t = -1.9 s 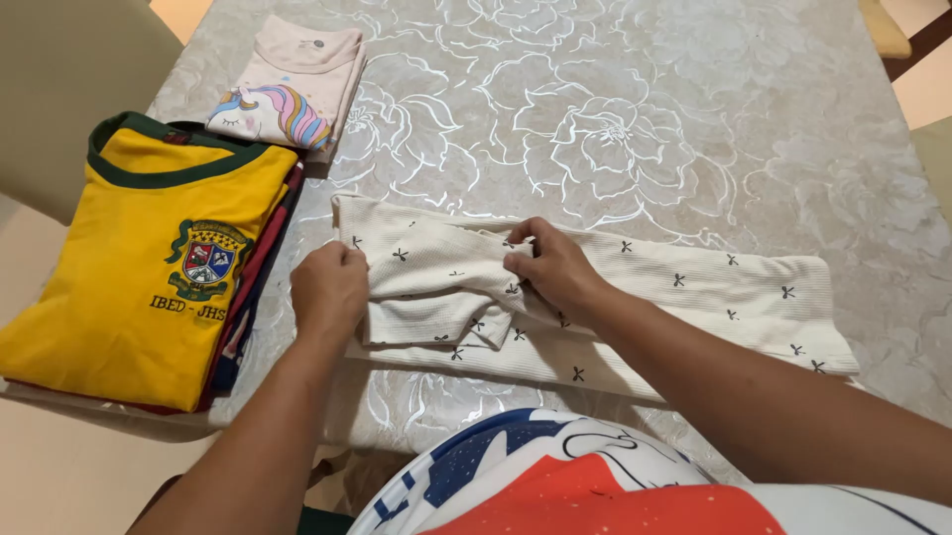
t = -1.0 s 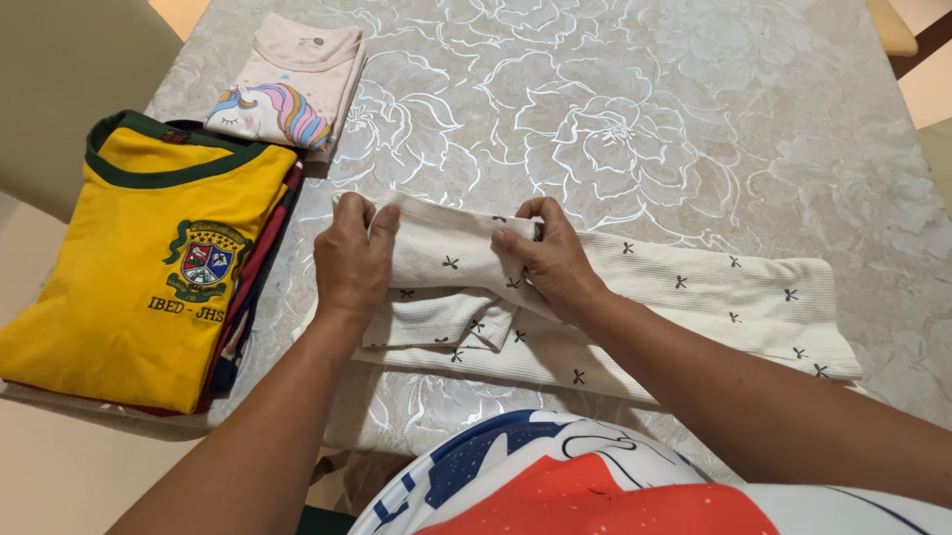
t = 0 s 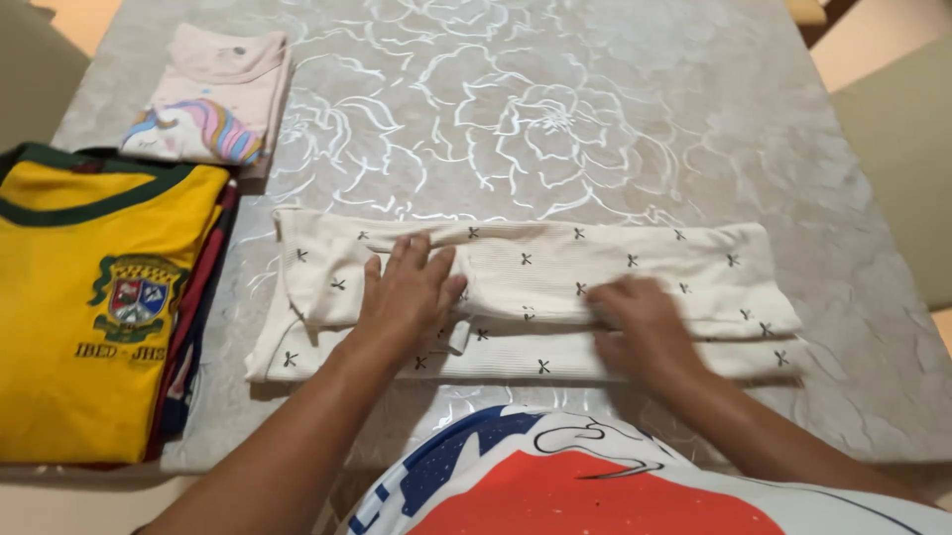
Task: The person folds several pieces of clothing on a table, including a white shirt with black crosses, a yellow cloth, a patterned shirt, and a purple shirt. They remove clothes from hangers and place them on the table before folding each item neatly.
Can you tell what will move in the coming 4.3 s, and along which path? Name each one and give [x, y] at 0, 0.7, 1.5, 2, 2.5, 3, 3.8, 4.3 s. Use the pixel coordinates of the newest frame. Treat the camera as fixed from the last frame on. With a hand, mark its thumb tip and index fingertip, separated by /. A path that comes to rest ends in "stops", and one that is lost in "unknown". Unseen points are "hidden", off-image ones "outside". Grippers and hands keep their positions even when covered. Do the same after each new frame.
white shirt with black crosses: [524, 300] [548, 289] [484, 298] [552, 292] [522, 283] [489, 294] stops
left hand: [466, 280]/[456, 241] [548, 300]/[546, 290] [644, 241]/[641, 228] [635, 187]/[626, 135] [458, 255]/[462, 211] [373, 235]/[358, 250] [357, 205]/[347, 226] [502, 312]/[500, 260]
right hand: [602, 333]/[590, 305] [759, 313]/[750, 302] [668, 306]/[644, 280] [589, 259]/[580, 260] [567, 337]/[570, 304] [609, 303]/[610, 320] [590, 202]/[599, 224] [520, 290]/[519, 250]

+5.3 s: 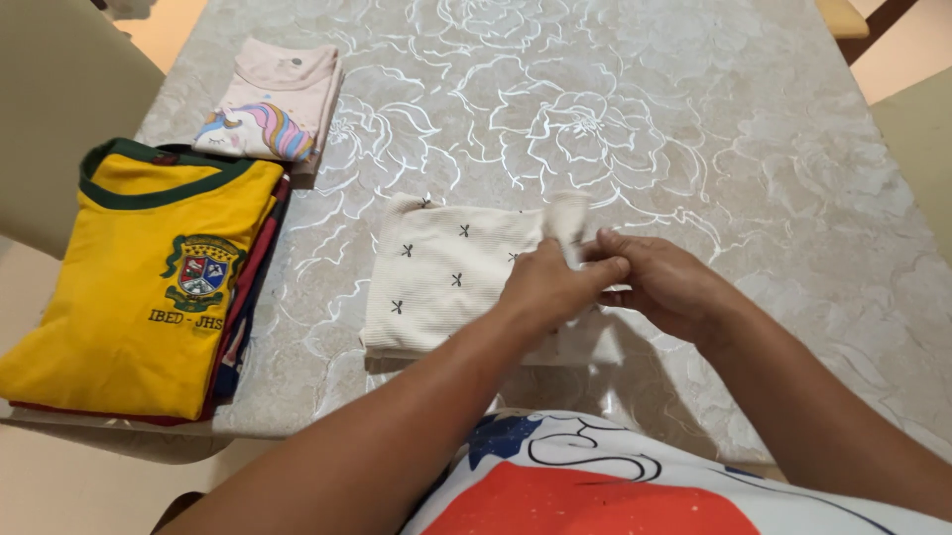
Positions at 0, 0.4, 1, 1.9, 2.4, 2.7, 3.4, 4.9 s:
white shirt with black crosses: [476, 279] [577, 199] [506, 279] [90, 358] [90, 380] [123, 280] stops
left hand: [622, 266]/[566, 263] [564, 138]/[578, 116] [395, 283]/[410, 295] [35, 415]/outside [90, 431]/[2, 437] outside outside outside
right hand: [602, 238]/[579, 254] [584, 258]/[559, 254] [602, 253]/[617, 246] unknown

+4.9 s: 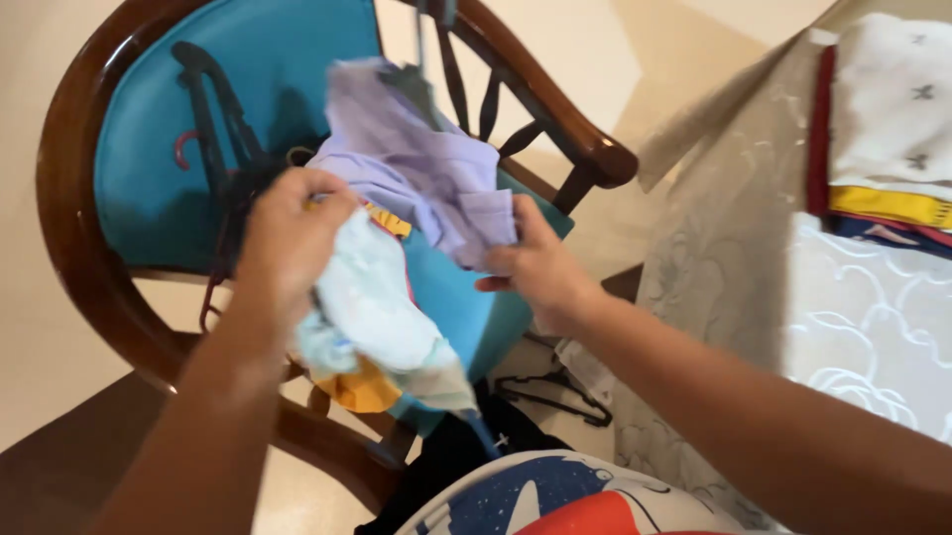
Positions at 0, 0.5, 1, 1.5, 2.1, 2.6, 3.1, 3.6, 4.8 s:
purple shirt: [416, 171] [667, 110] outside outside outside outside outside outside outside
yellow underwear: [384, 220] [540, 365] outside outside stops
pale mint patterned garment: [350, 312] [579, 308] outside outside stops
light blue garment with red trim: [402, 334] [560, 512] outside outside stops
gray plastic hanger: [416, 89] outside outside outside outside outside outside outside hidden
blue plastic hanger: [479, 428] outside outside outside stops
left hand: [352, 200]/[351, 194] [680, 94]/[675, 81] outside outside outside outside outside outside outside
right hand: [480, 254]/[483, 212] [736, 331]/[738, 314] unknown

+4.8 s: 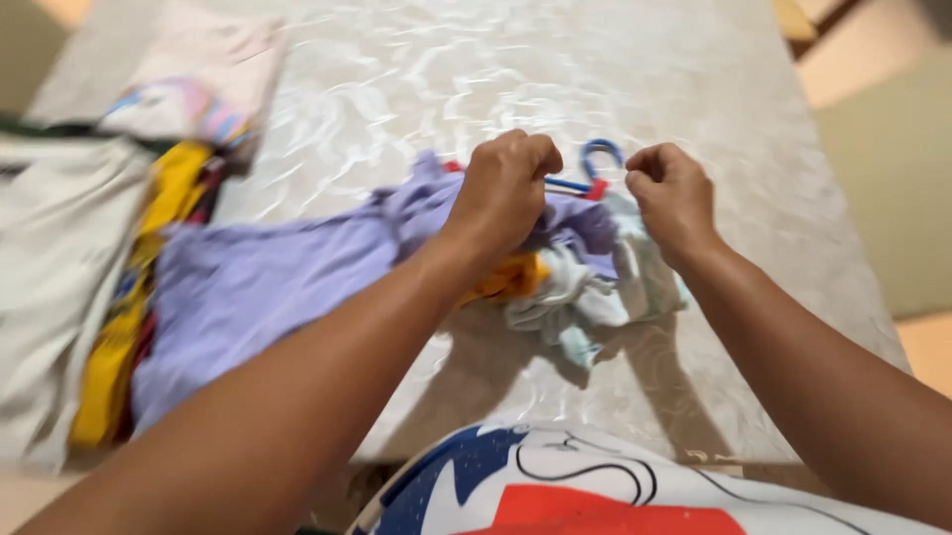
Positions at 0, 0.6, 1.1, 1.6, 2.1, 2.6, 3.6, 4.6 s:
purple shirt: [350, 260] [350, 260] [350, 260] [350, 260] [350, 260] [350, 260] [513, 138] [586, 81]
yellow underwear: [509, 278] [509, 278] [509, 278] [509, 278] [509, 278] [509, 278] [615, 43] [604, 104]
pale mint patterned garment: [565, 305] [565, 305] [565, 305] [565, 305] hidden hidden [728, 107] [743, 114]
light blue garment with red trim: [647, 267] [669, 250] [639, 211] [621, 297] hidden hidden [767, 131] [723, 245]
blue plastic hanger: [592, 181] [627, 170] [572, 110] [378, 102] outside hidden hidden hidden
left hand: [533, 169]/[553, 166] [501, 162]/[503, 147] [426, 48]/[435, 72] [155, 237]/[196, 226] outside outside outside [577, 84]/[590, 81]
right hand: [625, 173]/[629, 166] [664, 192]/[666, 183] [637, 148]/[635, 148] [525, 153]/[533, 127] outside [245, 528]/[233, 524] [726, 109]/[709, 104] [665, 111]/[704, 38]

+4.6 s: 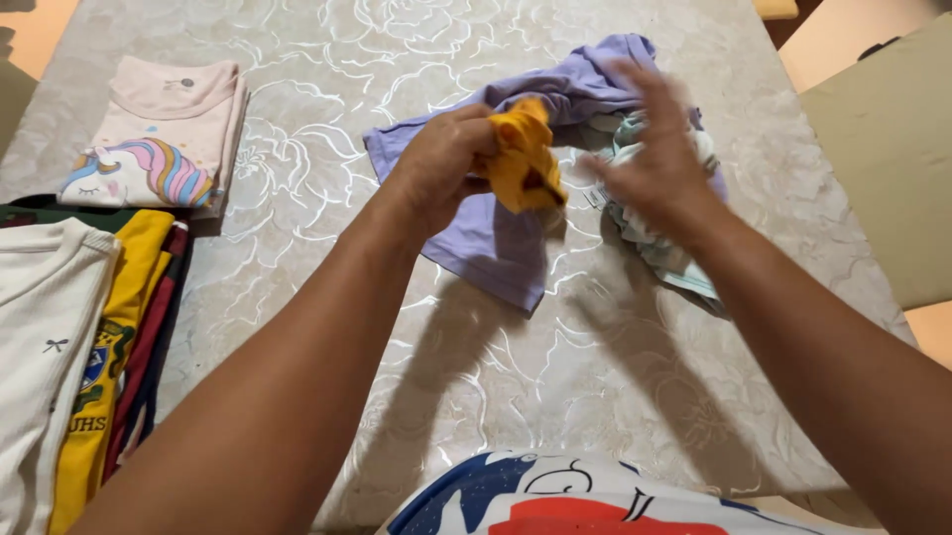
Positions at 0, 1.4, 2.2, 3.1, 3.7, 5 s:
yellow underwear: [524, 153] [485, 309] [445, 258] [371, 264] [441, 287] [453, 338]
left hand: [490, 137]/[507, 131] [442, 295]/[449, 247] [354, 228]/[343, 222] [226, 190]/[248, 145] [262, 240]/[273, 248] [401, 289]/[406, 280]
right hand: [590, 151]/[619, 73] [530, 197]/[515, 215] [585, 165]/[566, 159] [497, 351]/[491, 356] [592, 193]/[586, 190] [475, 374]/[462, 418]

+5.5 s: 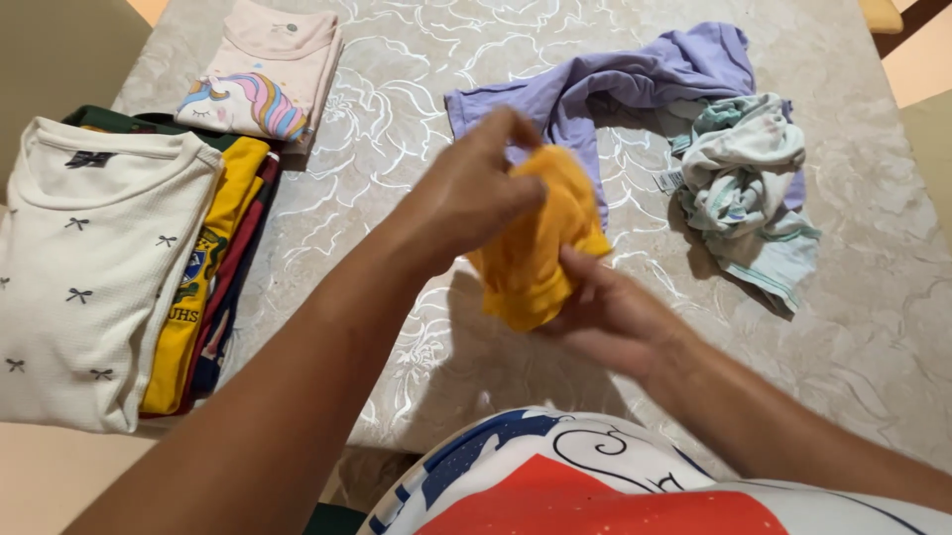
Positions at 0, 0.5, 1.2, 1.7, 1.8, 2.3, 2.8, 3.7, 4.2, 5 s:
purple shirt: [580, 97] [580, 97] [580, 97] [607, 95] [595, 86] [575, 74] [689, 104] [689, 104] [689, 104] hidden
yellow underwear: [538, 238] [515, 221] outside outside stops
pale mint patterned garment: [741, 166] [741, 166] [741, 166] [741, 166] [741, 166] [716, 160] [576, 161] [638, 144] [626, 197] [597, 146]
left hand: [529, 189]/[534, 158] [481, 202]/[463, 160] outside [568, 122]/[555, 74] [586, 183]/[583, 127] [559, 95]/[558, 47] [560, 6]/[546, 44] [564, 206]/[544, 180] [647, 167]/[617, 176] [445, 129]/[416, 94]
right hand: [563, 244]/[533, 247] [527, 178]/[519, 132] [559, 159]/[578, 114] [595, 160]/[600, 147] [654, 147]/[670, 118] [793, 95]/[782, 104] [690, 131]/[664, 133] [793, 75]/[707, 119] [663, 182]/[635, 189] [797, 74]/[782, 62]

